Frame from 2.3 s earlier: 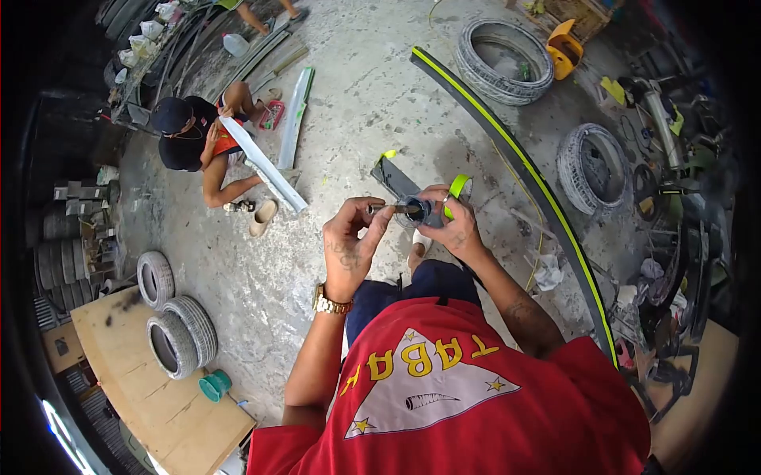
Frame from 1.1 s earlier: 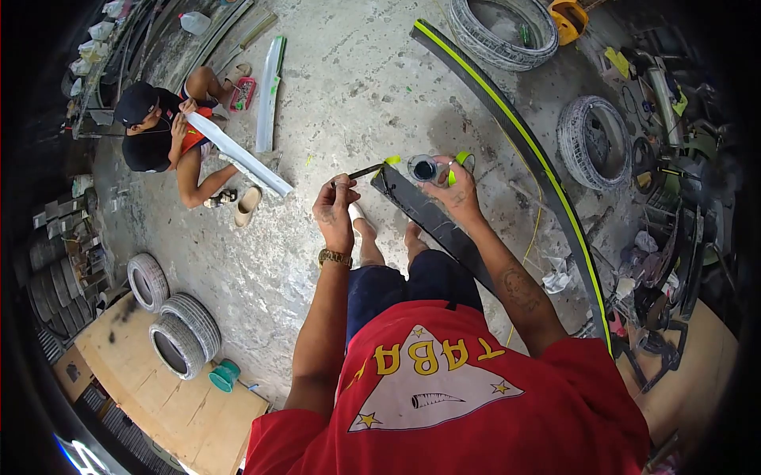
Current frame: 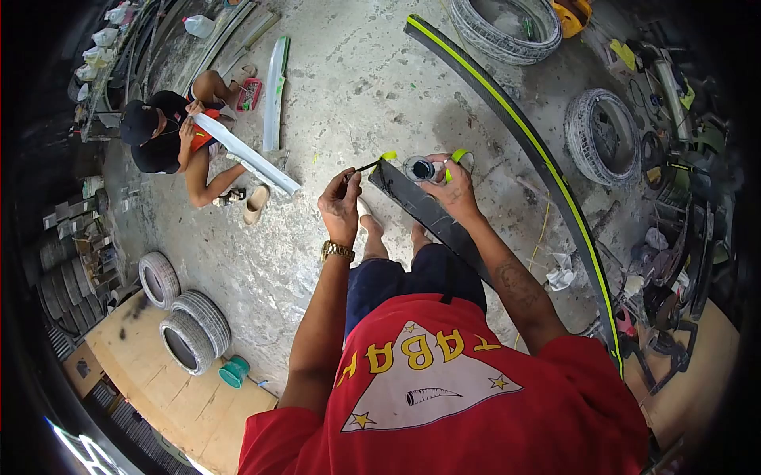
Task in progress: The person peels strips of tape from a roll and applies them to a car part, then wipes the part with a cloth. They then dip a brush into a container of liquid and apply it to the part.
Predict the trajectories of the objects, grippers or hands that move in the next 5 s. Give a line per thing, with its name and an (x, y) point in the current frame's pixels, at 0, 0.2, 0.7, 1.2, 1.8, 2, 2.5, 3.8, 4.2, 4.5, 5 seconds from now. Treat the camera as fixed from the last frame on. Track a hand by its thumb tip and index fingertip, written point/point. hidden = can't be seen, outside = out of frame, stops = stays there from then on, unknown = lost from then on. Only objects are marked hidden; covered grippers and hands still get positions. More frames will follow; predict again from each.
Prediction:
thin dark brush: (363, 169) (360, 169) (373, 175) (353, 176) (360, 172) (360, 172) (363, 173) (393, 207) (363, 199) (361, 149) (369, 128)
small clear container of dark liquid: (424, 170) (418, 167) (407, 169) (407, 159) (415, 167) (417, 168) (418, 170) (417, 178) (429, 165) (412, 177) (413, 182)
roll of neon green tape: (460, 163) (453, 159) (440, 153) (446, 152) (456, 161) (456, 162) (458, 165) (449, 164) (458, 161) (435, 165) (437, 167)
left hand: (357, 175)/(354, 170) (348, 176)/(348, 174) (363, 176)/(368, 177) (336, 182)/(344, 183) (353, 179)/(351, 175) (355, 179)/(352, 174) (362, 181)/(356, 174) (395, 217)/(398, 202) (369, 205)/(369, 193) (352, 152)/(349, 146) (363, 127)/(362, 123)
right hand: (421, 185)/(428, 162) (416, 181)/(420, 158) (406, 183)/(404, 160) (407, 173)/(414, 152) (415, 181)/(423, 161) (417, 182)/(425, 161) (418, 185)/(426, 163) (418, 195)/(421, 171) (428, 179)/(433, 157) (415, 197)/(410, 167) (419, 202)/(412, 173)

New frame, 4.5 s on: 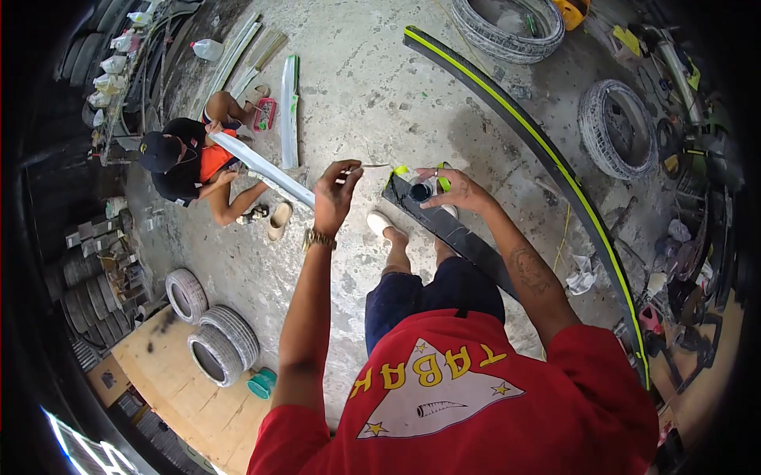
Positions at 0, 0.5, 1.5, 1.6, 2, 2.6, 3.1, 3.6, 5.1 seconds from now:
thin dark brush: (369, 166) (376, 145) (373, 170) (372, 171) (367, 223) (394, 219) (395, 222) (396, 220) (350, 211)
small clear container of dark liquid: (422, 190) (423, 195) (411, 181) (411, 182) (411, 183) (411, 182) (405, 188) (405, 190) (436, 187)
roll of neon green tape: (444, 176) (446, 178) (423, 171) (424, 171) (424, 172) (422, 172) (418, 170) (416, 168) (457, 172)
left hand: (360, 170)/(358, 164) (370, 144)/(369, 140) (363, 169)/(364, 172) (362, 171)/(363, 174) (361, 225)/(360, 226) (397, 222)/(393, 219) (397, 224)/(393, 219) (397, 225)/(395, 219) (337, 217)/(343, 217)
right hand: (426, 210)/(419, 180) (430, 214)/(422, 186) (419, 198)/(403, 179) (419, 198)/(405, 179) (417, 198)/(407, 180) (416, 198)/(406, 180) (416, 203)/(396, 176) (416, 203)/(398, 180) (445, 205)/(429, 167)

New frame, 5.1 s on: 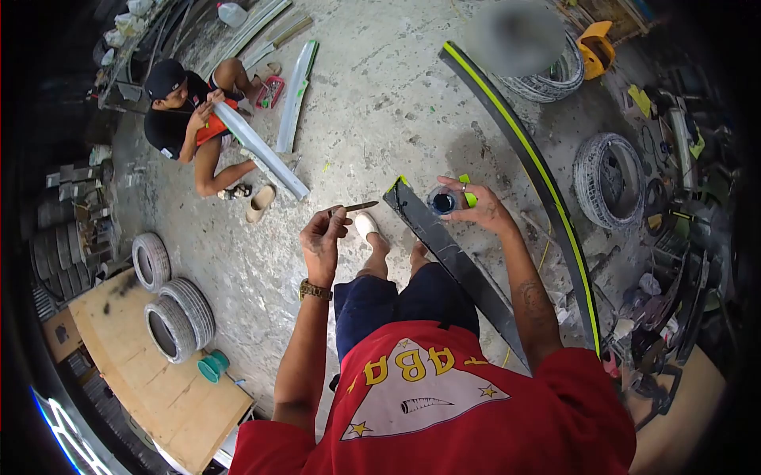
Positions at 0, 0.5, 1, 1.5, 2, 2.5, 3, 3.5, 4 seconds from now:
thin dark brush: (354, 208) (416, 217) (393, 205) (382, 199) (388, 196) (378, 197) (373, 198) (377, 202) (370, 195)
small clear container of dark liquid: (444, 202) (445, 215) (436, 208) (431, 198) (433, 196) (428, 196) (455, 199) (478, 209) (485, 211)
roll of neon green tape: (467, 191) (472, 206) (460, 198) (460, 192) (465, 190) (459, 193) (489, 203) (505, 217) (512, 220)
left hand: (341, 211)/(345, 212) (413, 221)/(407, 213) (373, 204)/(378, 207) (358, 198)/(364, 202) (362, 195)/(368, 199) (355, 196)/(361, 200) stops
right hand: (449, 220)/(440, 181) (441, 235)/(444, 207) (427, 221)/(431, 196) (428, 215)/(432, 190) (434, 212)/(439, 187) (426, 214)/(435, 190) (454, 220)/(463, 193) (469, 229)/(478, 202) (475, 229)/(485, 202)

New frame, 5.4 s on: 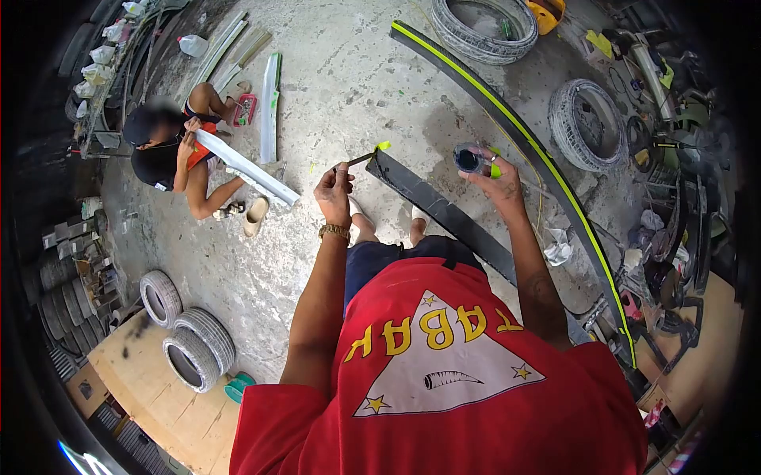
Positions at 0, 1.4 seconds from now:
left hand: (343, 164)/(347, 169) (365, 175)/(360, 168)

